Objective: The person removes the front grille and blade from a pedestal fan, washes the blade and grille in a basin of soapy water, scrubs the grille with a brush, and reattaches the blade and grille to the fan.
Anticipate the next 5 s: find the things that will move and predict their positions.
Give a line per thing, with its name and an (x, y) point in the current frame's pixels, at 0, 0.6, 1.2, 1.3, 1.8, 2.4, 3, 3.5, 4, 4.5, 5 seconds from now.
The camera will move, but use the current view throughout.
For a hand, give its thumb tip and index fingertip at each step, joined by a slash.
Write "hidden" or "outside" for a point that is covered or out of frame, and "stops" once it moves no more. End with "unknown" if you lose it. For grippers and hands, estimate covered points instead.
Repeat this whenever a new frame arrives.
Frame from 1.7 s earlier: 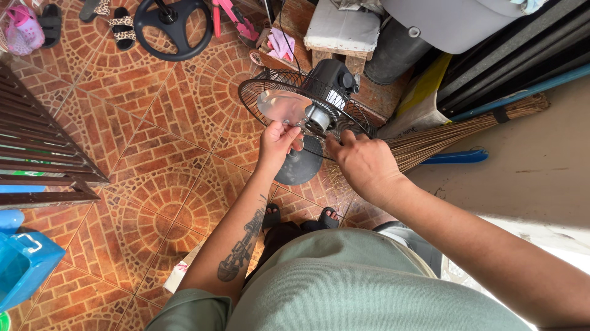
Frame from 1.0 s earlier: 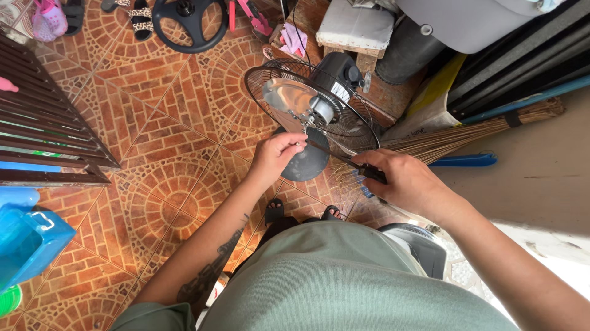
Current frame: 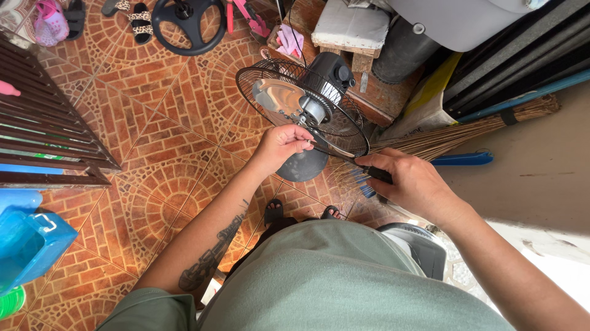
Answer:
black-handled screwdriver: (360, 166) (362, 167) (362, 166) (362, 166) (362, 168) (365, 170) (355, 169) (355, 169) (363, 177) (354, 186) (340, 162)
small metal screw: (310, 142) (313, 140) (315, 138) (314, 138) (316, 140) (324, 139) (318, 139) (319, 135) (319, 131) (312, 137) (307, 131)
left hand: (307, 145)/(310, 139) (307, 142)/(311, 136) (308, 139)/(312, 134) (308, 140)/(312, 135) (310, 142)/(314, 136) (320, 140)/(320, 133) (314, 145)/(317, 139) (318, 141)/(321, 136) (316, 136)/(318, 133) (312, 139)/(310, 139) (309, 127)/(308, 129)
right hand: (371, 186)/(358, 159) (372, 188)/(358, 159) (372, 185)/(359, 160) (372, 185)/(359, 160) (372, 186)/(360, 161) (347, 164)/(331, 141) (340, 163)/(319, 138) (342, 157)/(320, 132) (339, 158)/(323, 131) (328, 159)/(318, 136) (322, 149)/(311, 127)

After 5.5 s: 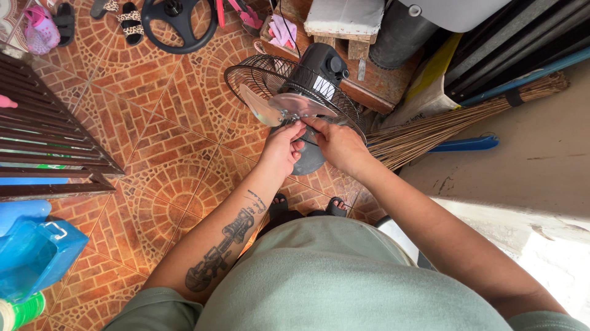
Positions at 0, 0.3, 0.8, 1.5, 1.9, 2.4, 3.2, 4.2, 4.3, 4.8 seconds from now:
black-handled screwdriver: (337, 152) (338, 150) hidden hidden hidden hidden (360, 148) (356, 146) (356, 147) (363, 151)
left hand: (300, 120)/(303, 122) (300, 119)/(292, 124) (292, 108)/(284, 103) (293, 108)/(290, 106) (293, 107)/(290, 106) (302, 118)/(293, 119) (299, 115)/(299, 122) (302, 115)/(301, 120) (301, 115)/(303, 116) (300, 117)/(295, 121)
right hand: (316, 138)/(304, 116) (317, 138)/(305, 118) (324, 139)/(303, 118) (330, 139)/(307, 116) (330, 141)/(305, 116) (329, 138)/(327, 125) (326, 131)/(324, 124) (329, 135)/(325, 127) stops

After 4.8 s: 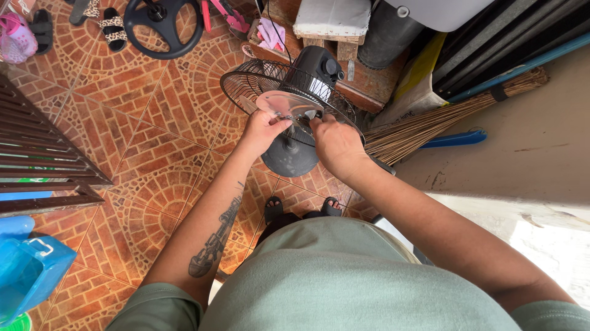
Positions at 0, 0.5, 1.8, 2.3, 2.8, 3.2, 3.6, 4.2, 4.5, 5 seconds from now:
black-handled screwdriver: (358, 151) (358, 151) (354, 142) (369, 146) (372, 146) (351, 160) (350, 158) (372, 143) (371, 143) (379, 150)
metal fan blade: (289, 110) (289, 110) (294, 109) (298, 109) (298, 113) (301, 114) (306, 119) (294, 114) stops
left hand: (294, 119)/(289, 124) (295, 121)/(287, 129) (302, 119)/(300, 120) (305, 119)/(303, 120) (307, 123)/(304, 111) (308, 123)/(304, 112) (289, 123)/(281, 111) (294, 126)/(288, 112) (295, 122)/(291, 108) (300, 120)/(298, 114)
right hand: (324, 137)/(317, 127) (323, 137)/(318, 129) (316, 127)/(319, 124) (320, 127)/(324, 125) (323, 128)/(323, 127) (322, 125)/(327, 129) (330, 140)/(328, 128) (328, 129)/(320, 123) (326, 128)/(319, 121) (334, 129)/(325, 118)

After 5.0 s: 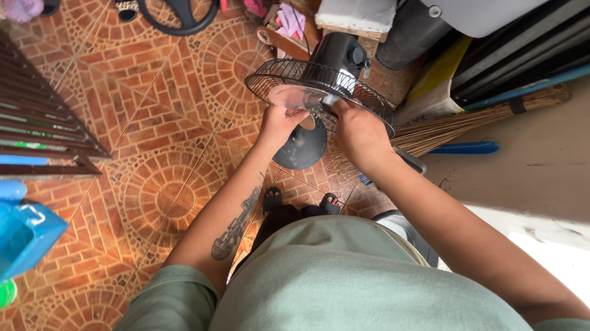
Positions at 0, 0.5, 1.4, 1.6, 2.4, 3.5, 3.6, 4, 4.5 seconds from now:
black-handled screwdriver: (389, 147) (339, 169) (246, 210) (172, 233) (199, 263) (152, 273) (156, 270) (166, 279) outside
black pedestal fan: (330, 78) (356, 63) stops
metal fan blade: (304, 101) (329, 90) stops
left hand: (311, 109)/(308, 103) (237, 167)/(232, 158) outside/(173, 323) (167, 270)/(156, 266) (186, 267)/(190, 263) (145, 280)/(148, 275) (149, 277)/(152, 271) (161, 280)/(165, 278) outside
right hand: (345, 122)/(337, 110) (341, 168)/(337, 161) (214, 207)/(216, 203) (147, 228)/(150, 224) (117, 251)/(115, 253) (138, 289)/(136, 292) (136, 298)/(141, 290) (149, 290)/(151, 288) outside

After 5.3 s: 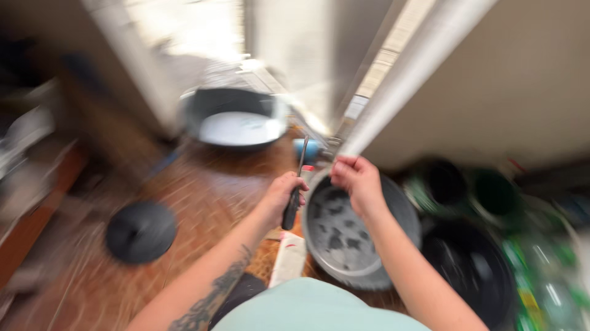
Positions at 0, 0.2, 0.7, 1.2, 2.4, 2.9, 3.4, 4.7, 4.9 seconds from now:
black-handled screwdriver: (296, 188) (236, 195) (2, 171) (32, 243) (89, 202) (107, 189) (99, 209) (75, 303) (86, 272)
black pedestal fan: (120, 216) (120, 216) outside outside (6, 174) (16, 168) (19, 163) (38, 169) (38, 169)
metal fan blade: hidden (31, 177) (31, 177) (31, 177) (49, 190) (58, 184) (58, 181) (79, 166) (79, 166)
left hand: (300, 177)/(302, 184) (234, 185)/(242, 187) (12, 160)/(13, 157) (38, 234)/(42, 227) (59, 185)/(52, 187) (82, 180)/(77, 180) (68, 203)/(75, 209) (71, 284)/(77, 283) (74, 256)/(72, 254)
right hand: (338, 165)/(337, 161) (252, 179)/(249, 178) (119, 144)/(118, 143) (64, 138)/(59, 136) (47, 163)/(45, 161) (46, 159)/(46, 156) (46, 158)/(39, 157) (98, 159)/(100, 155) (98, 178)/(113, 164)

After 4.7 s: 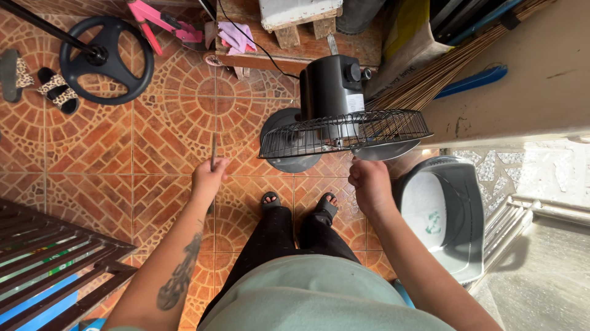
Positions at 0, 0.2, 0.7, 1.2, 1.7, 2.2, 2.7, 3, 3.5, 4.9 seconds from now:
black-handled screwdriver: (213, 167) (238, 175) (249, 157) (262, 146) (259, 144) (260, 143) (246, 154) (264, 161) (303, 177) (284, 152)
black pedestal fan: (334, 106) (334, 106) (332, 108) (338, 109) (336, 105) (336, 108) (332, 106) (331, 102) (331, 102) (329, 93)
metal fan blade: (343, 149) (343, 149) (338, 153) (343, 151) (339, 150) (338, 151) (334, 145) (334, 139) (331, 134) (336, 162)
left hand: (228, 157)/(230, 158) (251, 159)/(253, 151) (266, 153)/(258, 158) (270, 144)/(266, 146) (267, 140)/(263, 142) (267, 141)/(263, 141) (269, 149)/(255, 152) (264, 183)/(270, 182) (326, 167)/(334, 130) (296, 148)/(310, 136)
right hand: (354, 160)/(359, 162) (332, 162)/(350, 173) (328, 158)/(340, 163) (337, 156)/(342, 162) (336, 152)/(337, 152) (328, 157)/(334, 159) (329, 151)/(333, 145) (355, 158)/(352, 152) (342, 150)/(340, 141) (329, 164)/(324, 157)

